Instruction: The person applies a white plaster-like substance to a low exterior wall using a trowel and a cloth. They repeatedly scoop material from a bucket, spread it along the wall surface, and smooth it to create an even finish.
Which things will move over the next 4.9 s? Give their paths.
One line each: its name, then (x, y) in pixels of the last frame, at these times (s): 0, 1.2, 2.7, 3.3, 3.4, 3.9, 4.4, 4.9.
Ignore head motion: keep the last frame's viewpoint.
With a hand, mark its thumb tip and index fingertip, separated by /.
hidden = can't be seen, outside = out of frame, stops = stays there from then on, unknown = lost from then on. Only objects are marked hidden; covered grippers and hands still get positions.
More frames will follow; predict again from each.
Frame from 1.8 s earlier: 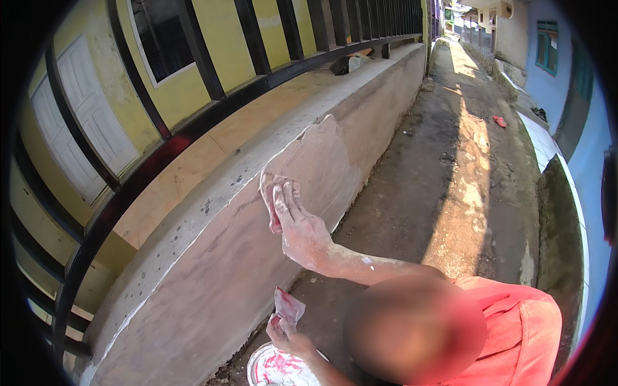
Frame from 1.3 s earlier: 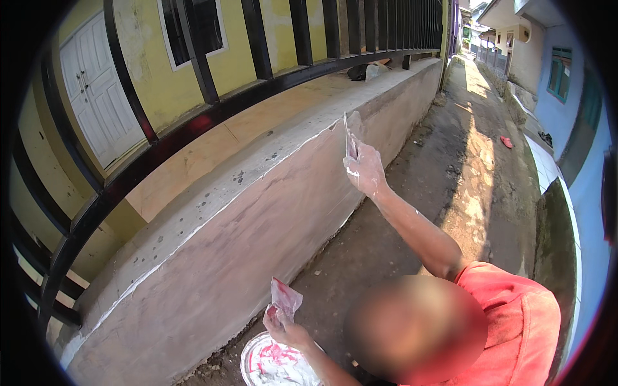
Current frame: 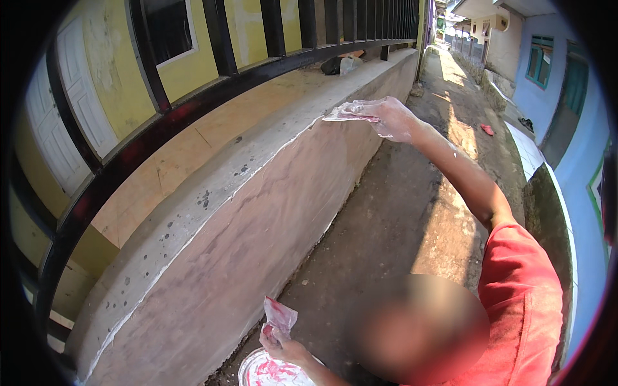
red plastic plaster scraper: (350, 113) (361, 112) (269, 213) (259, 232) (326, 138) (352, 82) (208, 174) (382, 115)
red plastic plaster scraper: (278, 319) (276, 316) (270, 321) (263, 324) (271, 322) (270, 320) (264, 320) (271, 325)
left hand: (276, 329)/(268, 327) (272, 330)/(263, 327) (268, 332)/(259, 330) stops
right hand: (377, 121)/(347, 109) (354, 126)/(349, 120) (295, 230)/(289, 198) (305, 232)/(289, 208) (355, 153)/(338, 141) (333, 78)/(348, 78) (212, 144)/(244, 148) (381, 120)/(376, 107)

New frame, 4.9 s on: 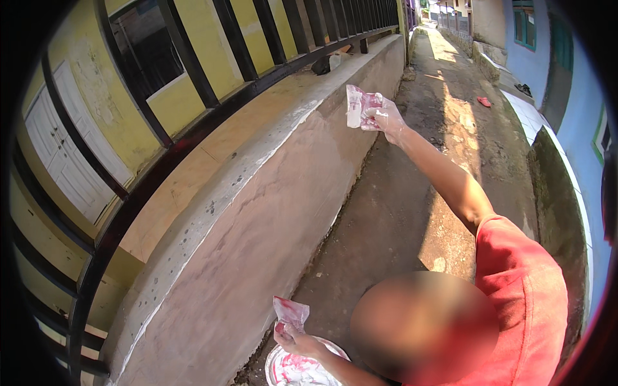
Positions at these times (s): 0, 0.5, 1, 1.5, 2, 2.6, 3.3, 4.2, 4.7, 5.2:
red plastic plaster scraper: (362, 107) (303, 159) (320, 229) (340, 276) (339, 256) (365, 238) (335, 109) (334, 115) (350, 255) (310, 364)
red plastic plaster scraper: (290, 316) (288, 316) (300, 306) (317, 299) (320, 282) (352, 227) (337, 258) (327, 260) (306, 320) outside
left hand: (286, 327)/(278, 326) (286, 327)/(277, 327) (296, 320)/(288, 316) (303, 310)/(299, 304) (306, 288)/(303, 282) (339, 242)/(341, 233) (327, 267)/(322, 264) (319, 270)/(315, 266) (291, 321)/(285, 316) outside
right hand: (361, 112)/(356, 101) (307, 177)/(303, 154) (335, 239)/(321, 228) (347, 291)/(340, 288) (351, 268)/(342, 257) (367, 234)/(355, 228) (332, 136)/(339, 110) (338, 137)/(341, 111) (351, 253)/(351, 253) (324, 364)/(314, 366)

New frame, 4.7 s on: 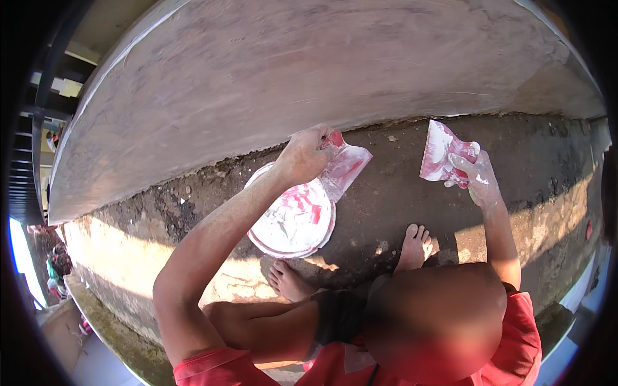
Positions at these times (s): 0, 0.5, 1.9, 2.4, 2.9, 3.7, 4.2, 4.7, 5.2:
red plastic plaster scraper: (445, 154) (296, 207) (362, 177) (470, 163) (489, 134) (493, 158) (563, 101) (559, 52) (556, 73)
red plastic plaster scraper: (342, 164) (245, 246) (326, 202) (439, 132) (475, 114) (497, 139) (444, 117) (406, 135) (399, 130)
left hand: (328, 151)/(326, 141) (232, 252)/(230, 248) (309, 187)/(314, 180) (426, 123)/(426, 116) (464, 100)/(460, 92) (475, 146)/(500, 146) (436, 118)/(434, 106) (396, 138)/(390, 126) (391, 134)/(385, 123)
right hand: (451, 154)/(447, 153) (308, 219)/(298, 213) (375, 194)/(366, 175) (465, 186)/(477, 168) (487, 157)/(495, 138) (496, 154)/(492, 142) (562, 108)/(562, 98) (543, 57)/(564, 58) (557, 84)/(561, 72)

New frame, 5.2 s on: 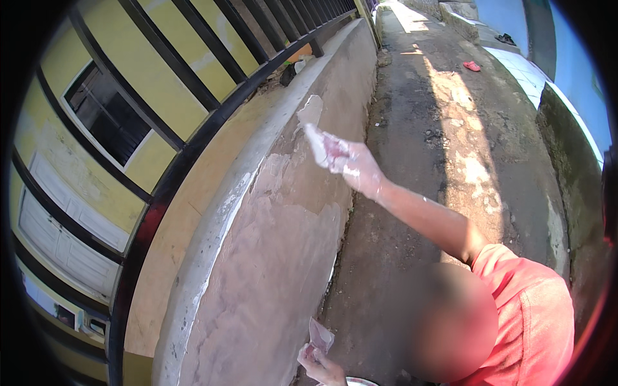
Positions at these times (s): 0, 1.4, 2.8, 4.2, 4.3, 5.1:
red plastic plaster scraper: (324, 148) (292, 216) (338, 88) (369, 316) (371, 314) (382, 288)
red plastic plaster scraper: (319, 339) (323, 323) (346, 323) (348, 328) (349, 326) (362, 303)
left hand: (317, 349)/(308, 345) (322, 338)/(312, 333) (343, 338)/(333, 336) (334, 337)/(329, 328) (335, 336)/(330, 328) (368, 319)/(363, 313)
right hand: (336, 154)/(326, 135) (309, 233)/(294, 206) (339, 97)/(332, 87) (388, 321)/(366, 330) (389, 319)/(367, 327) (385, 284)/(368, 282)

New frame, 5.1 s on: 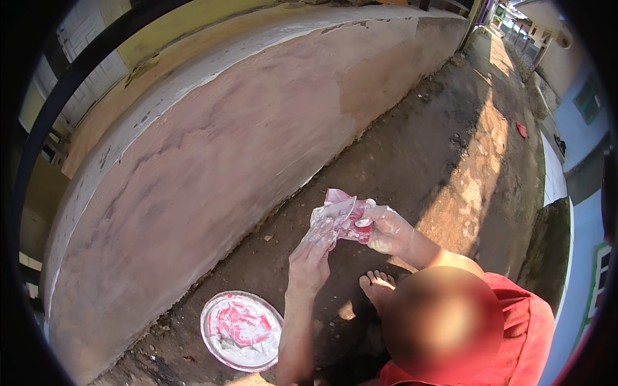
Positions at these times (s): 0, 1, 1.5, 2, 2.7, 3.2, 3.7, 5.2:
red plastic plaster scraper: (356, 218) (361, 53) (406, 31) (364, 40) (335, 177) (357, 202) (383, 142) (410, 14)
red plastic plaster scraper: (330, 221) (291, 229) (293, 228) (286, 227) (293, 228) (286, 214) (291, 221) (297, 182)
left hand: (325, 242)/(327, 233) (282, 241)/(274, 232) (285, 242)/(275, 234) (279, 244)/(269, 236) (271, 235)/(265, 224) (266, 226)/(258, 216) (287, 234)/(282, 224) (272, 189)/(263, 175)
right hand: (363, 215)/(345, 204) (379, 71)/(389, 41) (401, 44)/(406, 30) (356, 66)/(372, 41) (355, 198)/(342, 172) (365, 221)/(353, 206) (401, 152)/(391, 139) (418, 4)/(415, 6)

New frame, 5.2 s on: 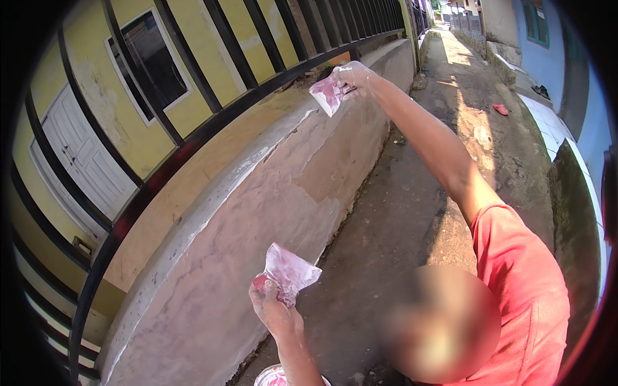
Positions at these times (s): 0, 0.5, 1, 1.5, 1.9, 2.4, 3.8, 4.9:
red plastic plaster scraper: (329, 94) (280, 164) (343, 254) (351, 253) (338, 122) (332, 116) (318, 291) (337, 183)
red plastic plaster scraper: (287, 273) (296, 271) (307, 270) (333, 256) (286, 277) (279, 286) (293, 286) (288, 279)
left hand: (270, 283)/(262, 275) (275, 281)/(270, 273) (286, 277)/(286, 267) (330, 275)/(327, 264) (283, 293)/(273, 285) (271, 303)/(261, 297) (277, 291)/(276, 282) (285, 294)/(275, 287)
right hand: (331, 80)/(329, 84) (295, 148)/(287, 144) (357, 263)/(346, 255) (357, 253)/(344, 245) (340, 146)/(341, 123) (327, 146)/(330, 124) (331, 306)/(312, 297) (341, 202)/(333, 187)

